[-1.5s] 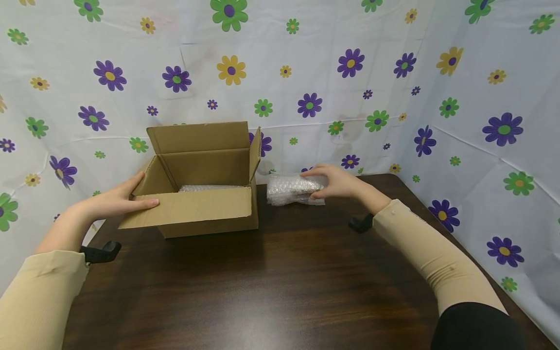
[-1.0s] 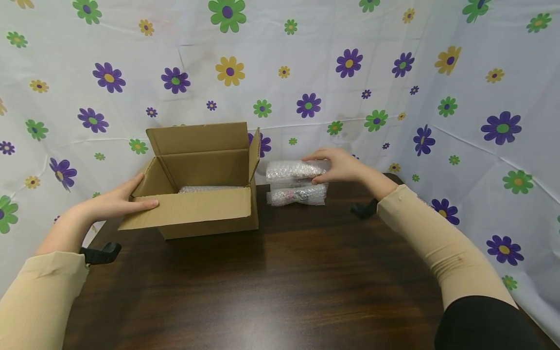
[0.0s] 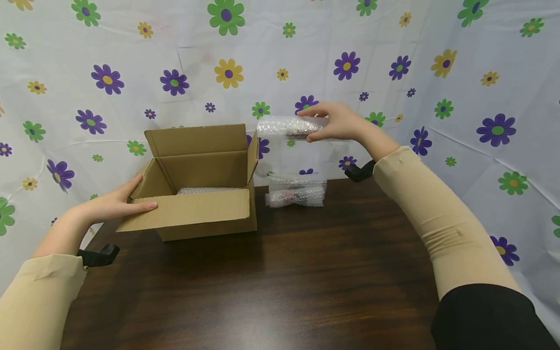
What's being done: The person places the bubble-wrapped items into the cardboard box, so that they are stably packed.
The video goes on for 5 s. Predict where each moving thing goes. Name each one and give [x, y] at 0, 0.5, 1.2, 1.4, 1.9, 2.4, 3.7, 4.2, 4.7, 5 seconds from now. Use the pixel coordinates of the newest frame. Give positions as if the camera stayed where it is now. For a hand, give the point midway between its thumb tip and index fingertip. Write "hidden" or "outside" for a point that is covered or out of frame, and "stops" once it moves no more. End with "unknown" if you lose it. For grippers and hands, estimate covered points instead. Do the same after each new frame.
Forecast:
bubble-wrapped brownish item: [288, 126] [265, 116] [215, 120] [203, 124] [180, 137] [175, 148] [188, 173] [188, 179] hidden hidden
right hand: [302, 126] [279, 114] [232, 117] [217, 121] [194, 133] [188, 146] [197, 170] [199, 174] [197, 172] [196, 166]

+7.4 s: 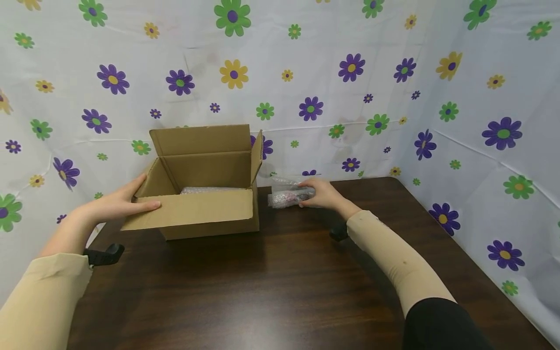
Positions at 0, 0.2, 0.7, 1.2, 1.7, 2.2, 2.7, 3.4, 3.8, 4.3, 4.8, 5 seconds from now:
bubble-wrapped pink item: [295, 197] [294, 198] [293, 197] [294, 196] [293, 198] [293, 198] [293, 195] [298, 190] [299, 187] [301, 170] [304, 143] [302, 134]
right hand: [298, 196] [298, 196] [297, 196] [296, 201] [298, 203] [297, 202] [300, 199] [307, 192] [308, 188] [312, 169] [317, 143] [315, 133]

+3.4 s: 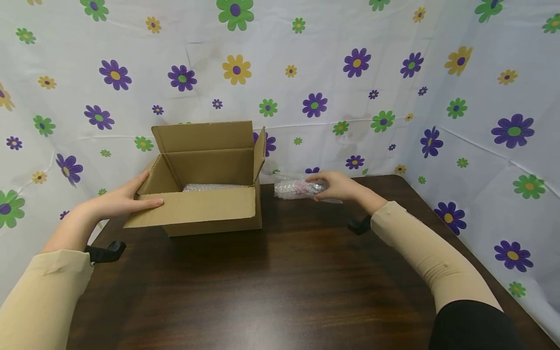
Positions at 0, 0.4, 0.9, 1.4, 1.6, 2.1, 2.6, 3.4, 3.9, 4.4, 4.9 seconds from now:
bubble-wrapped pink item: [301, 189] [302, 185] [304, 169] [306, 141] [304, 131] [290, 107] [270, 108] [224, 115] [196, 131] [189, 150] [188, 167]
right hand: [310, 190] [311, 186] [316, 167] [320, 140] [319, 130] [304, 108] [284, 107] [239, 114] [212, 128] [202, 147] [200, 164]

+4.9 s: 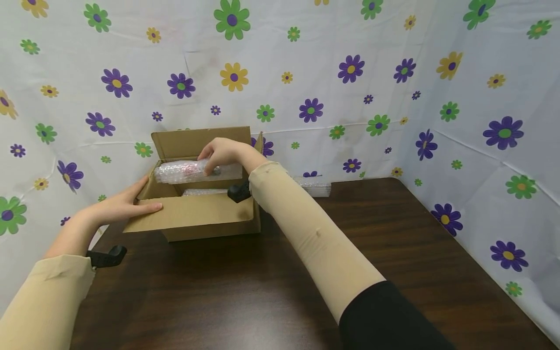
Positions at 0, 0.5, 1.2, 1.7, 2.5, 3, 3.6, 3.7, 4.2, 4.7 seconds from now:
bubble-wrapped pink item: [186, 171] [192, 184] hidden hidden hidden hidden hidden hidden hidden hidden
bubble-wrapped dark round item: [312, 187] [312, 187] [312, 187] [312, 187] [312, 187] [312, 187] [312, 187] [312, 187] [297, 181] [297, 180]
right hand: [198, 168] [201, 179] [205, 184] [209, 171] [266, 136] [291, 161] [302, 178] [301, 179] [300, 185] [299, 185]

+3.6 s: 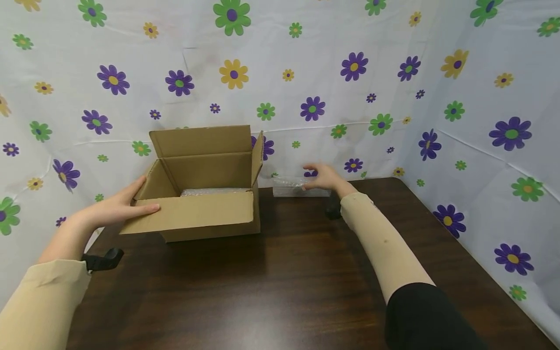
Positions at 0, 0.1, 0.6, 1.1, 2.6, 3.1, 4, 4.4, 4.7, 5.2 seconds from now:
bubble-wrapped dark round item: [301, 186] [301, 186] [300, 185] [299, 184] [296, 174] [302, 177] [303, 148] [296, 119] [277, 107] [236, 105]
right hand: [303, 178] [302, 179] [301, 184] [300, 185] [302, 172] [308, 173] [315, 143] [305, 114] [285, 101] [249, 100]

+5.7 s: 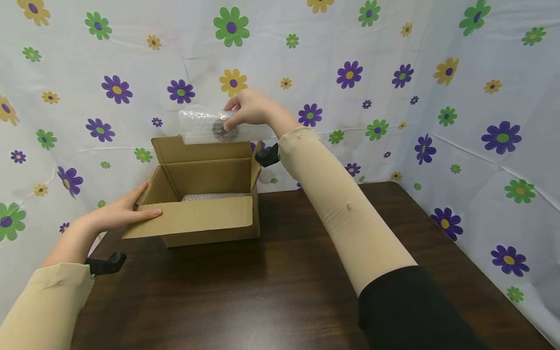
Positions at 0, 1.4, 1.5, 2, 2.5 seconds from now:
bubble-wrapped dark round item: [211, 126] [200, 176] [202, 178] [211, 191] [211, 191]
right hand: [221, 118] [202, 170] [203, 171] [208, 169] [204, 167]

